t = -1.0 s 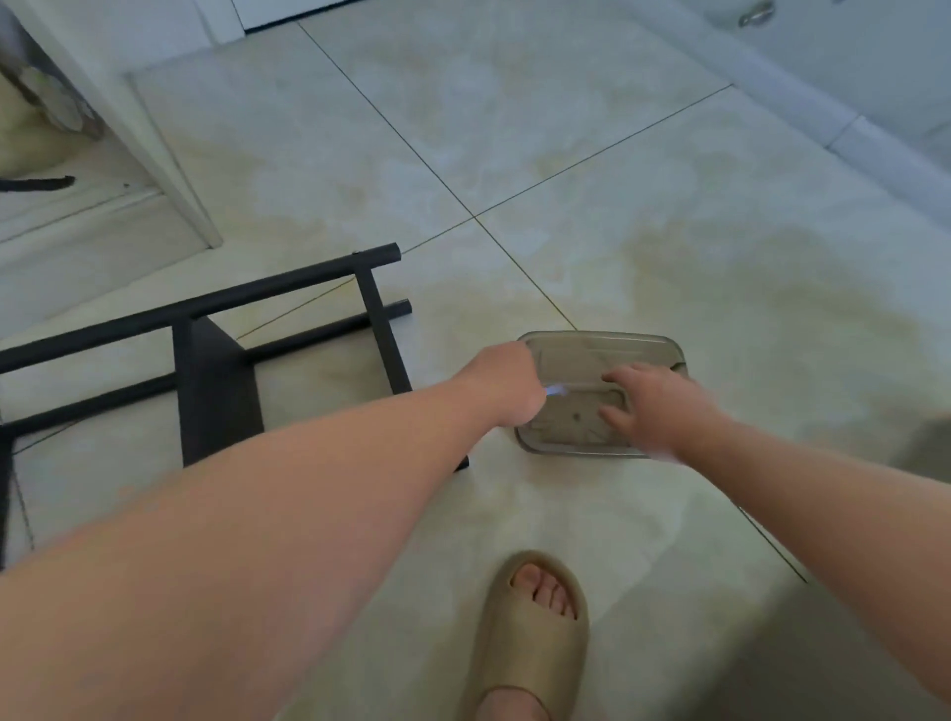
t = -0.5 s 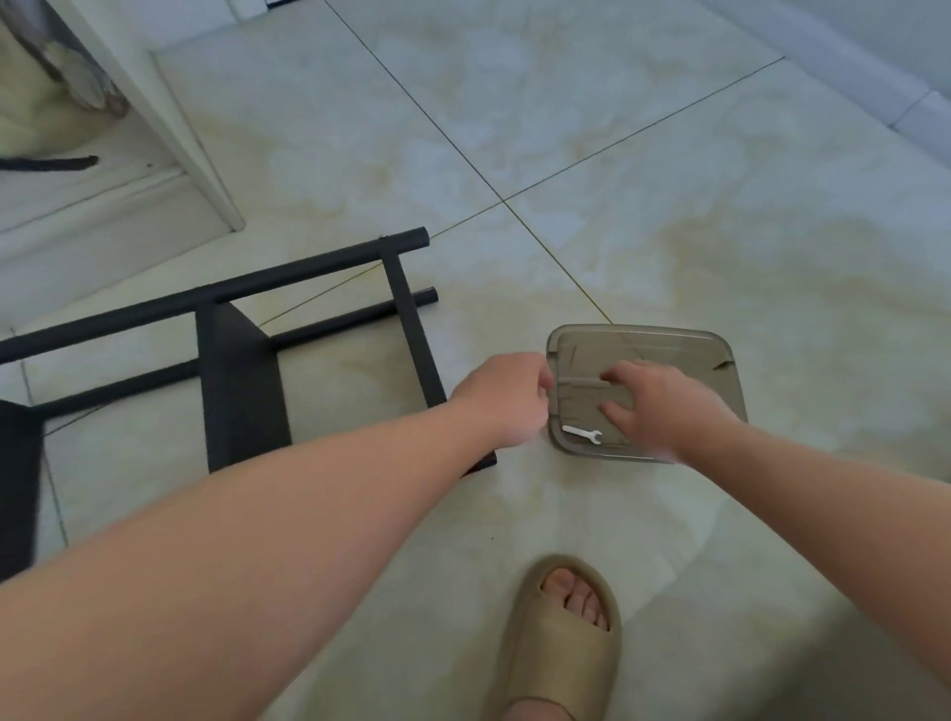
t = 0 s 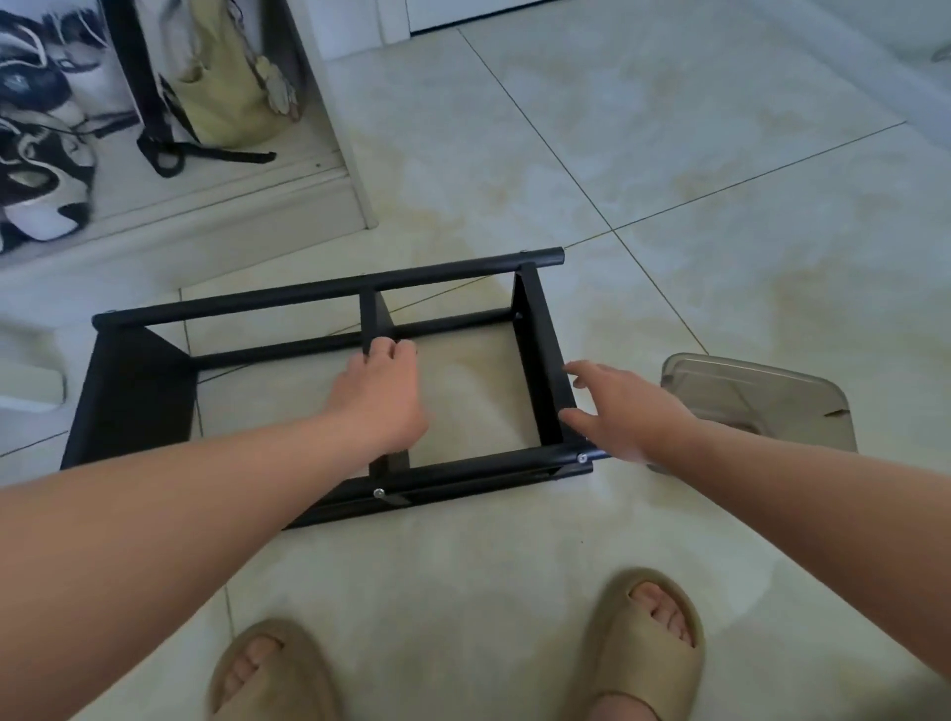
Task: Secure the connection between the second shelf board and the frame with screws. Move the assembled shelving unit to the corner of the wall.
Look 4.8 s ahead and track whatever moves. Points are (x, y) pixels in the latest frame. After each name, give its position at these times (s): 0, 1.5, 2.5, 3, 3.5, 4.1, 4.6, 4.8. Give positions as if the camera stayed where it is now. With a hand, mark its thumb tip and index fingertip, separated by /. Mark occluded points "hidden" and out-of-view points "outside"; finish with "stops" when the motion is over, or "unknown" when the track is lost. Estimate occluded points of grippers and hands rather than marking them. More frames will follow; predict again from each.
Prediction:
black three-tier shelving unit: (364, 391) (379, 143) (398, 176) (427, 167) stops
left hand: (411, 401)/(406, 351) (411, 200)/(398, 178) (345, 261)/(318, 238) (237, 381)/(169, 276) (253, 408)/(207, 350) unknown
right hand: (562, 405)/(564, 363) outside (455, 13)/outside (334, 416)/(321, 271) (347, 405)/(343, 305) unknown

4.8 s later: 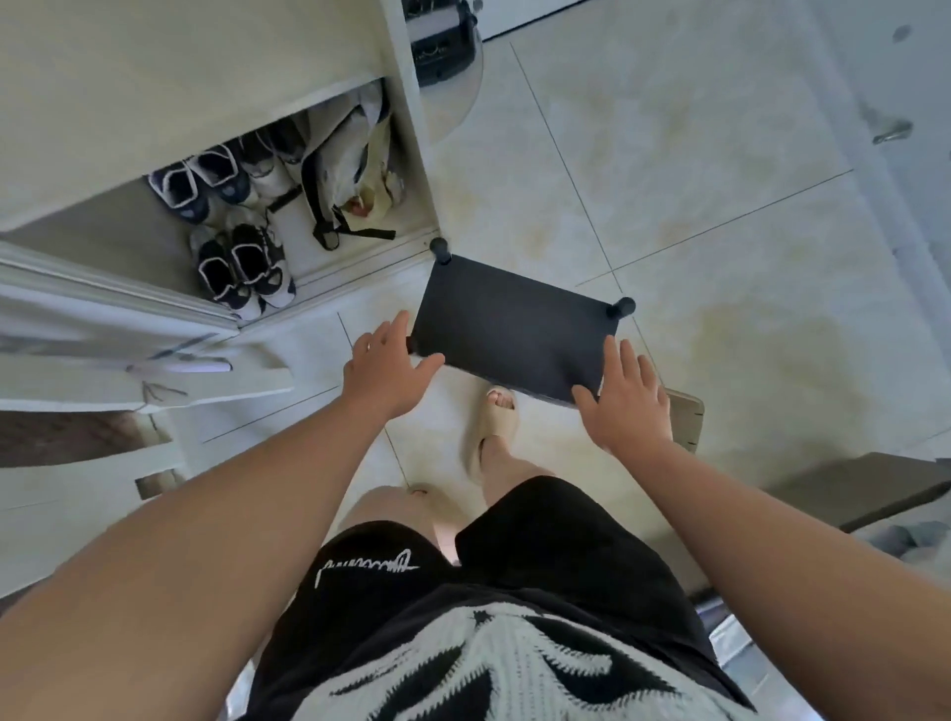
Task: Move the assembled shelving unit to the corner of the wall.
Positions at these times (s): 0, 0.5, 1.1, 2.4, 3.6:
black three-tier shelving unit: (513, 330) (510, 342) (586, 268) outside outside
left hand: (437, 352)/(401, 310) (459, 322)/(446, 327) (531, 225)/(515, 222) outside outside
right hand: (580, 385)/(614, 338) (621, 386)/(619, 350) (746, 350)/(748, 294) outside outside

